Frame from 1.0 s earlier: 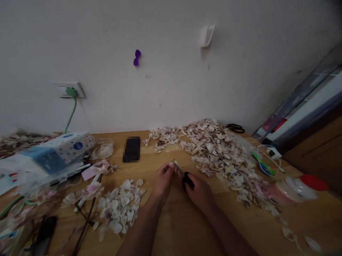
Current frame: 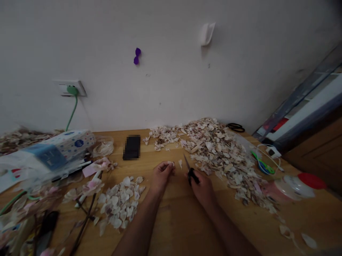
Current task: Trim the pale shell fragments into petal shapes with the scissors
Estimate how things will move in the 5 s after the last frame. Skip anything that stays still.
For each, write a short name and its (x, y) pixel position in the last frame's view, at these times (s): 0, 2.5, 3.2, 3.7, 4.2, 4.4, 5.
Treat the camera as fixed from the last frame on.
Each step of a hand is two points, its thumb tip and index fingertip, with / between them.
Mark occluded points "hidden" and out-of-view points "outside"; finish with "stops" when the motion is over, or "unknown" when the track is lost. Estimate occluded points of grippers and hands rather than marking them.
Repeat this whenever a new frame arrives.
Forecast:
black-handled scissors: (190, 172) hidden hidden (184, 175) stops
pale shell fragment: hidden hidden (178, 145) (171, 165) (171, 166) (173, 165) (174, 166)
left hand: (172, 164)/(172, 164) (183, 141)/(184, 140) (180, 146)/(179, 145) (173, 166)/(172, 166) (172, 165)/(172, 165) (175, 166)/(174, 166) (175, 166)/(175, 169)

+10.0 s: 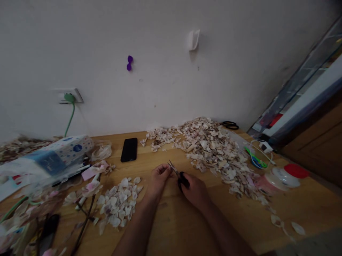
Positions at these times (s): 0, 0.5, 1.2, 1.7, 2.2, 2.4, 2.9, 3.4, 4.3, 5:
black-handled scissors: (180, 176) (179, 177) (192, 172) (181, 204) (182, 186) (182, 179) (177, 181) stops
left hand: (172, 168)/(172, 170) (171, 168)/(171, 169) (161, 165)/(164, 166) (159, 164)/(158, 165) (165, 165)/(164, 164) (167, 167)/(165, 166) (167, 167)/(166, 166) stops
right hand: (181, 181)/(180, 177) (180, 182)/(179, 178) (189, 176)/(185, 171) (188, 212)/(175, 206) unknown

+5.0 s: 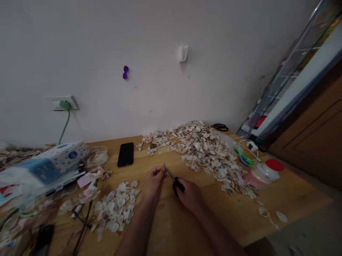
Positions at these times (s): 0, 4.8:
black-handled scissors: (175, 181) (208, 222)
right hand: (176, 185)/(174, 182) (199, 212)/(197, 206)

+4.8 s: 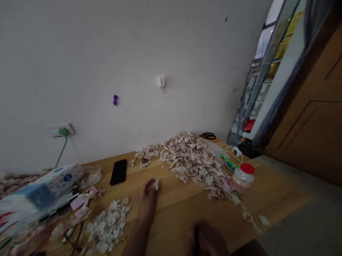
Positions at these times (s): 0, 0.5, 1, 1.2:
black-handled scissors: (196, 235) (163, 198) (167, 192) (167, 192)
pale shell fragment: (156, 184) (161, 188) stops
left hand: (155, 186)/(152, 180) (162, 191)/(160, 184) stops
right hand: (187, 225)/(185, 219) (173, 199)/(162, 190) (175, 197)/(167, 190) (173, 196)/(167, 190)

